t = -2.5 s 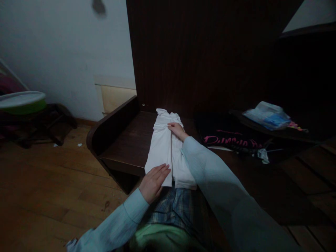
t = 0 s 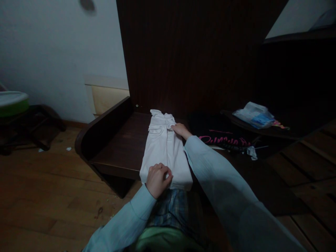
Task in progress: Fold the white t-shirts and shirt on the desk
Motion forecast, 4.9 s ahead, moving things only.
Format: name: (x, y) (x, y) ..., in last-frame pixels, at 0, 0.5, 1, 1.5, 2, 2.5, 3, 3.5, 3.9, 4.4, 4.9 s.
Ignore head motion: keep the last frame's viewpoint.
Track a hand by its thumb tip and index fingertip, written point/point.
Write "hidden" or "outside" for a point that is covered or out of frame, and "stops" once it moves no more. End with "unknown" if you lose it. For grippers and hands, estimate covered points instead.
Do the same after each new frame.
white t-shirt: (165, 148) (164, 149) (164, 150) (163, 150) (163, 151) (164, 156) (164, 156) (162, 155) stops
left hand: (171, 176)/(171, 176) (170, 175)/(169, 178) (168, 177)/(172, 172) (169, 169)/(165, 157) (170, 166)/(170, 159) (172, 185)/(172, 170) (153, 171)/(156, 166) (146, 159)/(145, 158) (141, 143)/(142, 145) (166, 166)/(166, 159) (164, 167)/(167, 164)
right hand: (171, 127)/(172, 129) (167, 132)/(166, 134) (166, 132)/(165, 134) (165, 139)/(165, 136) (168, 155)/(164, 151) (166, 129)/(163, 126) (162, 125)/(160, 124) (161, 123)/(160, 121) (161, 121)/(159, 123) (164, 127)/(164, 126) (165, 118)/(165, 118)

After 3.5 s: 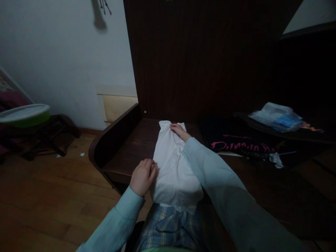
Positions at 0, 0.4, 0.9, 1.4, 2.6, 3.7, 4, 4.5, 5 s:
white t-shirt: (173, 162) (173, 162) (172, 161) (172, 160) (172, 159) (173, 154) stops
left hand: (156, 166)/(156, 165) (151, 149)/(152, 152) (178, 175)/(177, 166) (176, 175)/(179, 173) (175, 176)/(176, 169) (165, 146)/(165, 146) (160, 154)/(160, 151) (156, 155)/(155, 156) (155, 153)/(153, 155)
right hand: (170, 128)/(168, 126) (170, 127)/(168, 128) (173, 132)/(173, 131) (174, 124)/(174, 123) (175, 169)/(172, 159) (183, 138)/(180, 136) (178, 151)/(178, 145) stops

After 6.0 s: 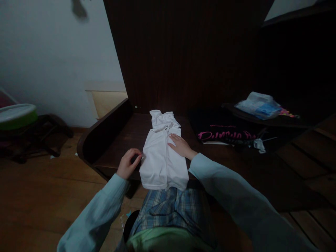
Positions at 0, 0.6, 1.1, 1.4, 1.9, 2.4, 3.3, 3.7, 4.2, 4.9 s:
left hand: (141, 156)/(141, 156) (142, 161)/(142, 162) (157, 183)/(160, 169) (159, 177)/(163, 169) (160, 171)/(164, 168) (159, 169)/(164, 169) (136, 175)/(143, 165) (138, 172)/(138, 169) (136, 173)/(137, 172) (161, 183)/(164, 173)
right hand: (168, 143)/(168, 136) (168, 139)/(167, 132) (168, 139)/(168, 132) (169, 139)/(168, 132) (167, 147)/(165, 146) (169, 178)/(171, 173) (160, 177)/(159, 178) (163, 173)/(160, 166) unknown

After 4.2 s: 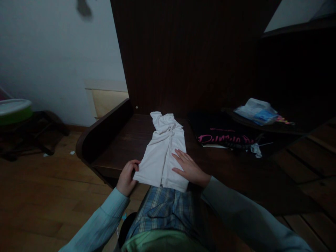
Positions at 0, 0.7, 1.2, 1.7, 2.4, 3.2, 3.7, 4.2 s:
left hand: (136, 175)/(137, 173) (161, 185)/(164, 175) (175, 180)/(173, 181) (176, 181)/(176, 184) (173, 183)/(173, 185) (156, 138)/(160, 134) stops

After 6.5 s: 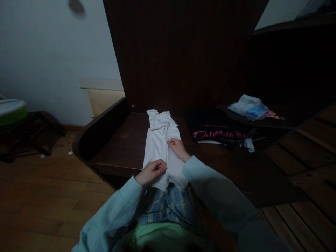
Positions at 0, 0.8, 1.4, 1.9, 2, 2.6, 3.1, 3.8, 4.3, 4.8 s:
white t-shirt: (163, 147) (163, 147) (164, 147) (165, 153) (166, 156) (166, 161) (167, 161) (164, 142) stops
left hand: (168, 168)/(164, 171) (167, 170)/(172, 165) (136, 177)/(147, 166) (145, 181)/(153, 172) (144, 185)/(152, 180) (148, 192)/(153, 189) (158, 190)/(161, 182) (151, 139)/(155, 142) (151, 139)/(144, 131) (150, 138)/(145, 128)
right hand: (167, 142)/(168, 146) (165, 146)/(163, 140) (191, 181)/(182, 173) (187, 187)/(178, 179) (190, 193)/(181, 185) (197, 205)/(185, 199) (200, 188)/(188, 185) (178, 138)/(178, 135) (181, 141)/(178, 137) (181, 137)/(178, 135)

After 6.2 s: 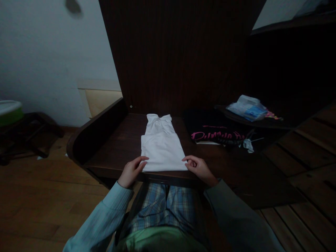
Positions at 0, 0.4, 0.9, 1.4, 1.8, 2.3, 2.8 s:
left hand: (146, 163)/(148, 160) (144, 158)/(144, 151) (148, 137)/(148, 134) (145, 137)/(147, 132) (145, 138)/(148, 134) (151, 140)/(152, 136) (149, 137)/(150, 135)
right hand: (186, 164)/(183, 162) (185, 162)/(183, 161) (178, 146)/(175, 142) (178, 137)/(176, 134) (176, 139)/(174, 134) (165, 145)/(165, 137) (166, 145)/(165, 137)

